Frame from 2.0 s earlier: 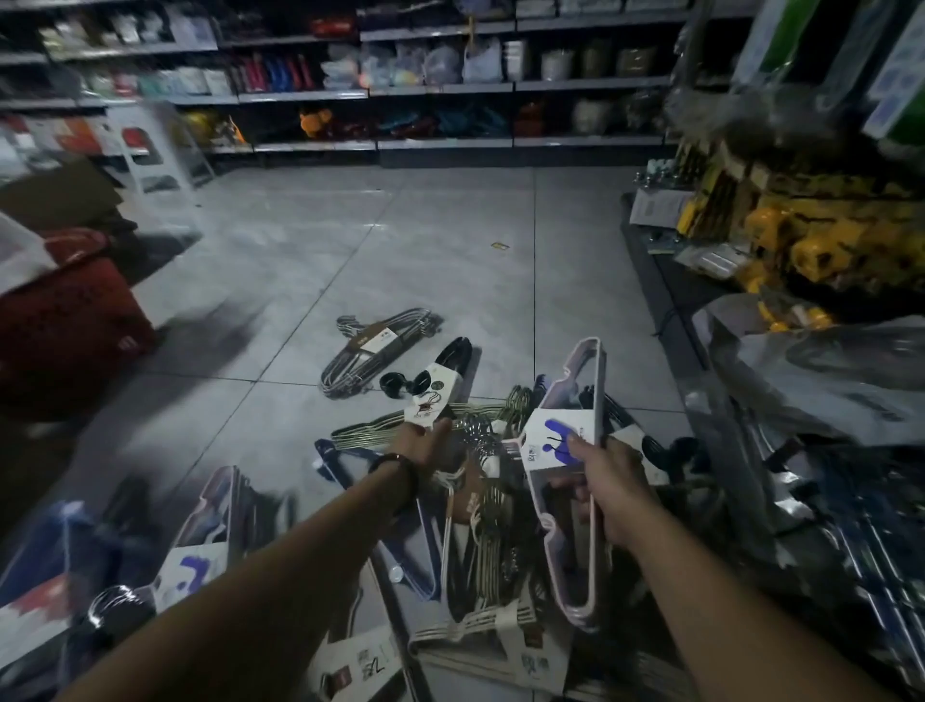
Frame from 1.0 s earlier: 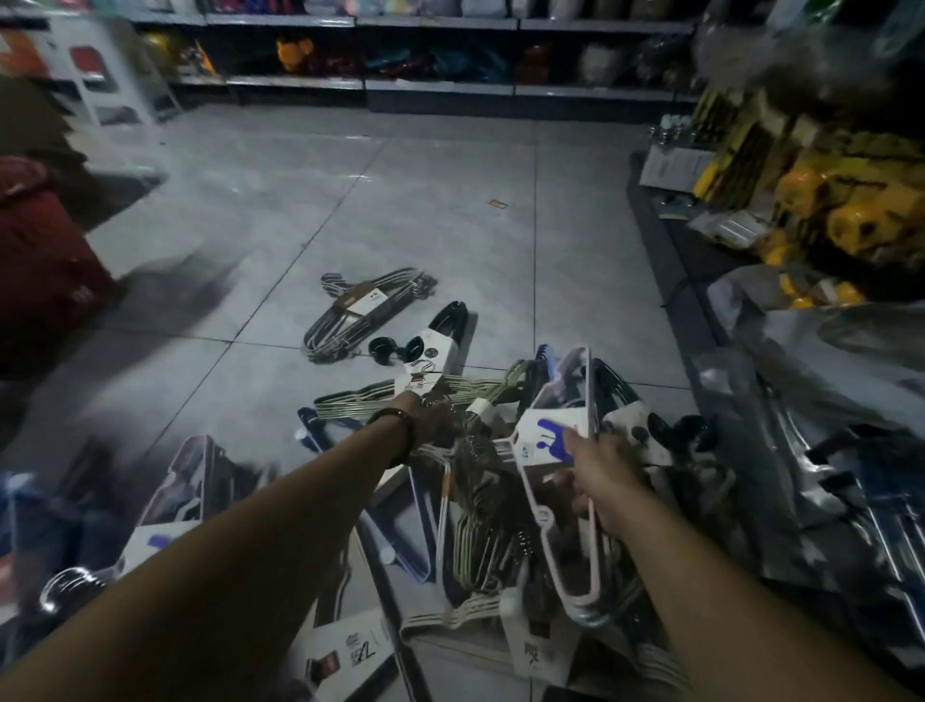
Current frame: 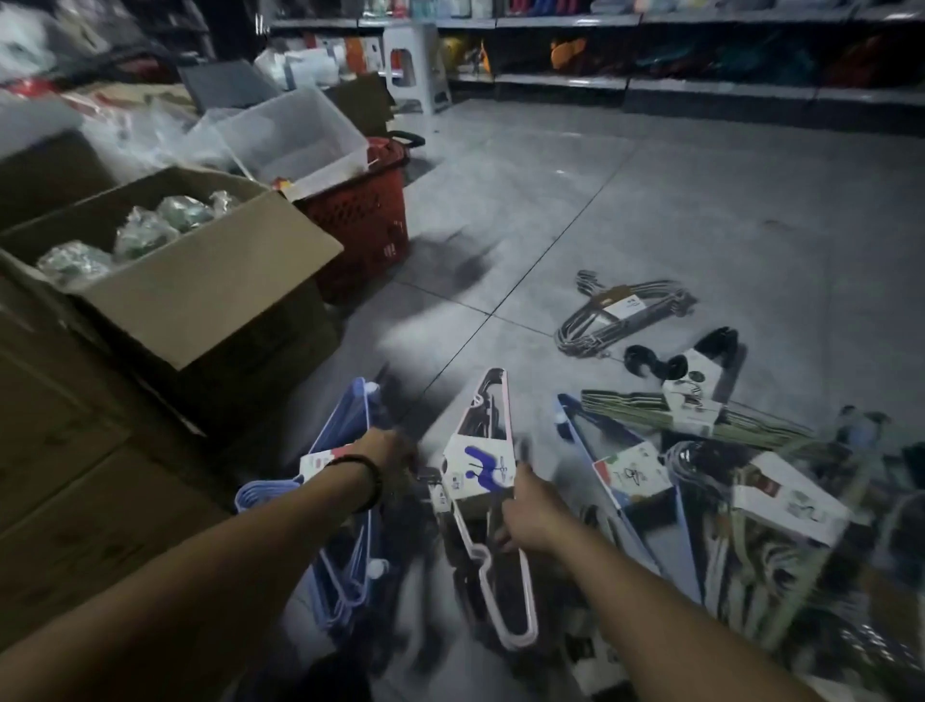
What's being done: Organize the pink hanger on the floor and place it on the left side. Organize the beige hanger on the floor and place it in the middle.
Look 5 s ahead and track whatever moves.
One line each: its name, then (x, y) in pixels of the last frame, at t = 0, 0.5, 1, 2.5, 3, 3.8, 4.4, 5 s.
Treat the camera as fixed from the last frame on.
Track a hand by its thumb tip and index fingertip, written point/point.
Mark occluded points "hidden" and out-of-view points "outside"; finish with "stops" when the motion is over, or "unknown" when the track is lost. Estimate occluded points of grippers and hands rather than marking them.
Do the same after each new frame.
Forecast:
beige hanger bundle: outside outside outside (857, 666) (692, 590) (622, 641) (606, 640) (596, 630)
left hand: (404, 468)/(413, 463) (427, 513)/(418, 454) (553, 496)/(543, 458) (854, 601)/(905, 604) (615, 602)/(634, 577) (563, 675)/(556, 652) (582, 689)/(560, 669) outside/(660, 690)
right hand: (509, 514)/(506, 468) (483, 530)/(489, 515) (643, 551)/(649, 548) outside (786, 641)/(802, 598) (681, 675)/(659, 621) (644, 678)/(624, 638) (733, 609)/(736, 610)

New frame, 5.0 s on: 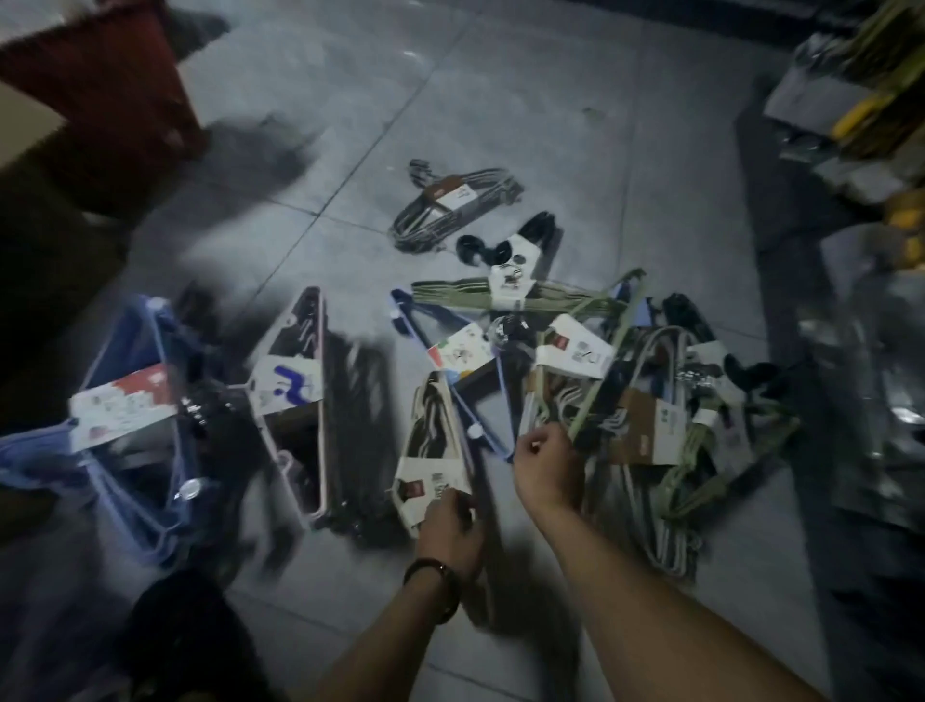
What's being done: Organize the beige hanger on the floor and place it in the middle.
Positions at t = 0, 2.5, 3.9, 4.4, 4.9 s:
green hanger bundle: (581, 356) (592, 570) (600, 577) (626, 598) (671, 637)
green hanger bundle: (720, 446) (720, 446) (720, 446) (741, 419) (721, 445)
left hand: (476, 523)/(472, 516) (518, 575)/(519, 565) (596, 568)/(584, 507) unknown
right hand: (524, 440)/(527, 440) outside (654, 458)/(653, 474) (736, 431)/(716, 449) (755, 530)/(751, 554)

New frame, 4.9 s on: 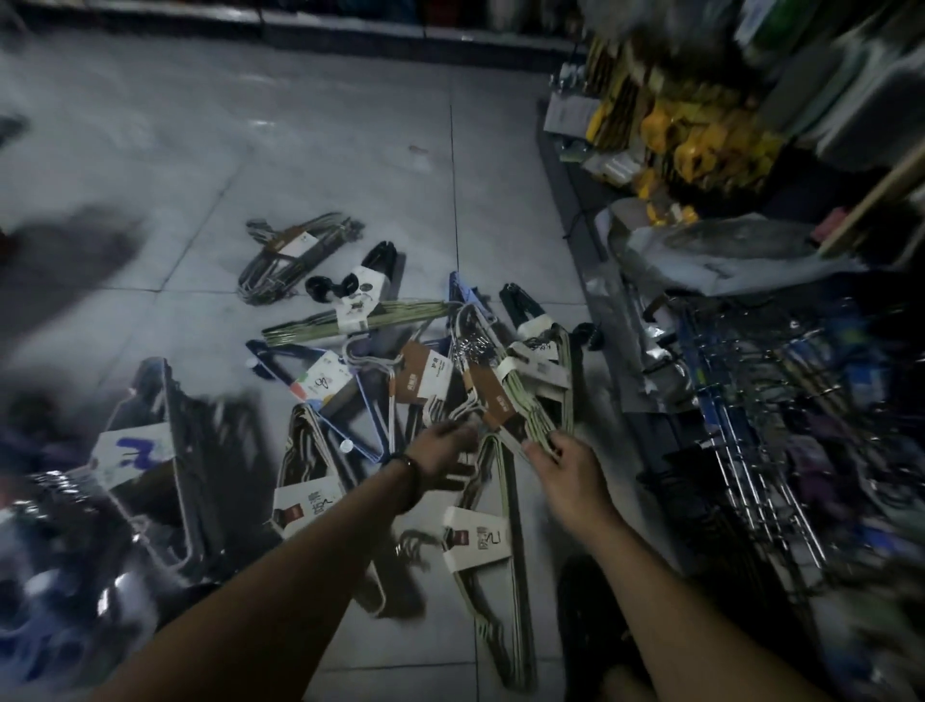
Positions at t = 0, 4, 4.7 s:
green hanger bundle: (526, 391) hidden (474, 585)
green hanger bundle: (356, 321) (338, 199) (481, 430)
left hand: (472, 429)/(473, 434) (331, 198)/(334, 205) (381, 395)/(372, 394)
right hand: (526, 441)/(525, 459) (380, 318)/(395, 287) (533, 478)/(525, 433)

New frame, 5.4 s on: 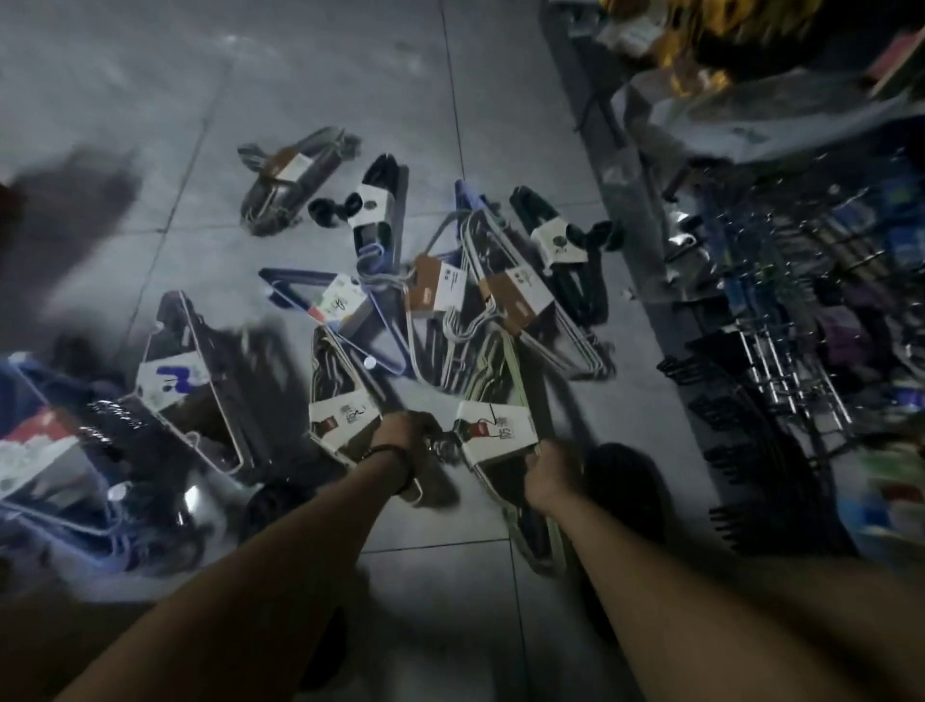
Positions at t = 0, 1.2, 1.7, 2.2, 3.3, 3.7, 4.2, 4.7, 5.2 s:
green hanger bundle: (500, 431) (503, 436) (514, 461) stops
right hand: (538, 462)/(534, 456) (490, 414)/(496, 411) (348, 474)/(347, 454) outside/(33, 154) unknown

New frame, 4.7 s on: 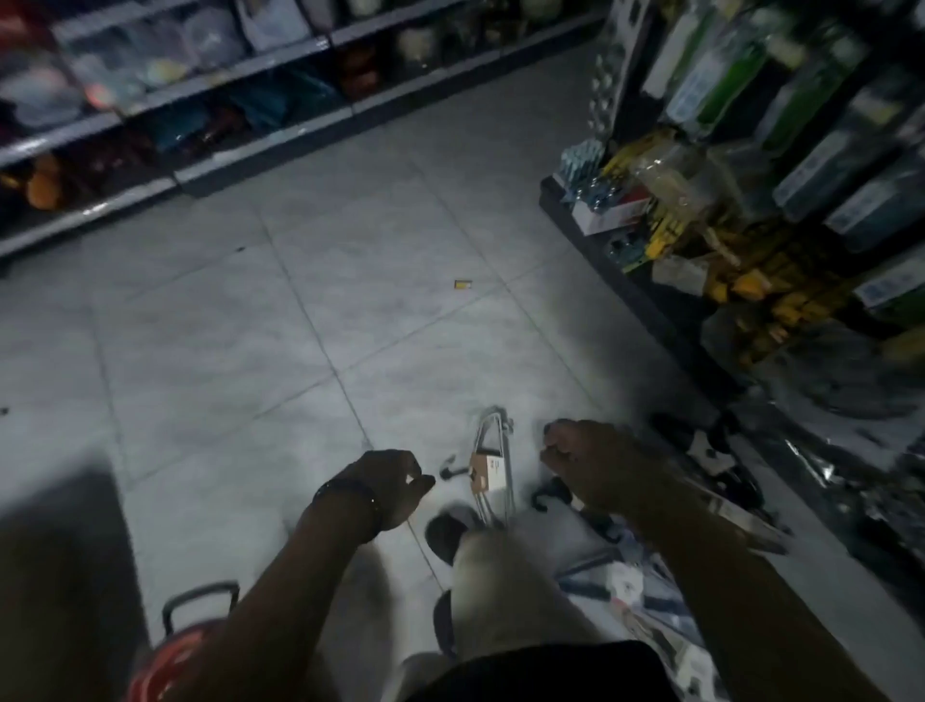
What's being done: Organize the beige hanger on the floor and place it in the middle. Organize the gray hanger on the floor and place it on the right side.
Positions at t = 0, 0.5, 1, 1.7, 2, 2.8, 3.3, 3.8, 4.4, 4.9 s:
gray hanger bundle with brown label: (491, 469) (491, 469) (491, 469) (487, 474) (482, 474) (493, 568) (488, 571) (498, 575) stops
gray hanger bundle with brown label: (675, 538) (675, 538) (675, 538) (675, 538) (675, 538) (675, 538) (675, 538) (675, 538) (673, 541) (659, 564)
left hand: (430, 476)/(415, 475) (468, 320)/(455, 317) (505, 364)/(497, 356) (493, 451)/(506, 453) (495, 459)/(504, 463) (503, 548)/(506, 554) (502, 538)/(511, 542) (602, 477)/(611, 479) (637, 492)/(653, 501) (618, 517)/(627, 523)
right hand: (543, 453)/(549, 447) (554, 339)/(563, 355) (546, 446)/(547, 457) (458, 480)/(454, 491) (489, 514)/(478, 526) (493, 592)/(488, 598) (494, 583)/(493, 599) (552, 496)/(560, 510) (584, 500)/(586, 508) (582, 530)/(582, 537)

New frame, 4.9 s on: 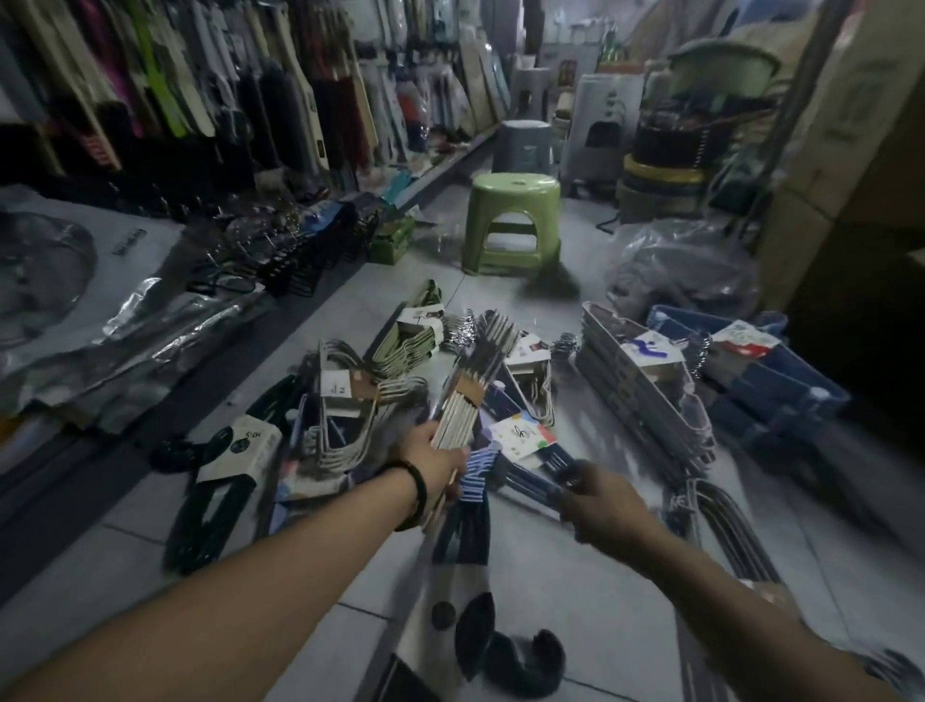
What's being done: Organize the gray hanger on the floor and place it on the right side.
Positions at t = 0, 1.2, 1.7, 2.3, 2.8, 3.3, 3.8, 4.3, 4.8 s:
gray hanger bundle with brown label: (465, 398) (767, 583) (747, 605) (728, 603) (753, 590) stops
gray hanger bundle with brown label: (347, 391) (347, 391) (347, 391) (347, 391) (347, 391) (347, 390) (351, 403) (421, 399) (688, 440)
left hand: (462, 457)/(459, 441) (810, 689)/(818, 656) (766, 673)/(793, 654) (746, 670)/(713, 629) (562, 552)/(544, 549) (347, 474)/(343, 443) (346, 478)/(326, 461) (427, 446)/(420, 447) (777, 595)/(716, 590)
right hand: (546, 492)/(553, 487) outside/(879, 656) outside outside (656, 541)/(657, 534) (479, 532)/(485, 526) (452, 547)/(459, 553) (481, 457)/(481, 457) (709, 466)/(710, 469)

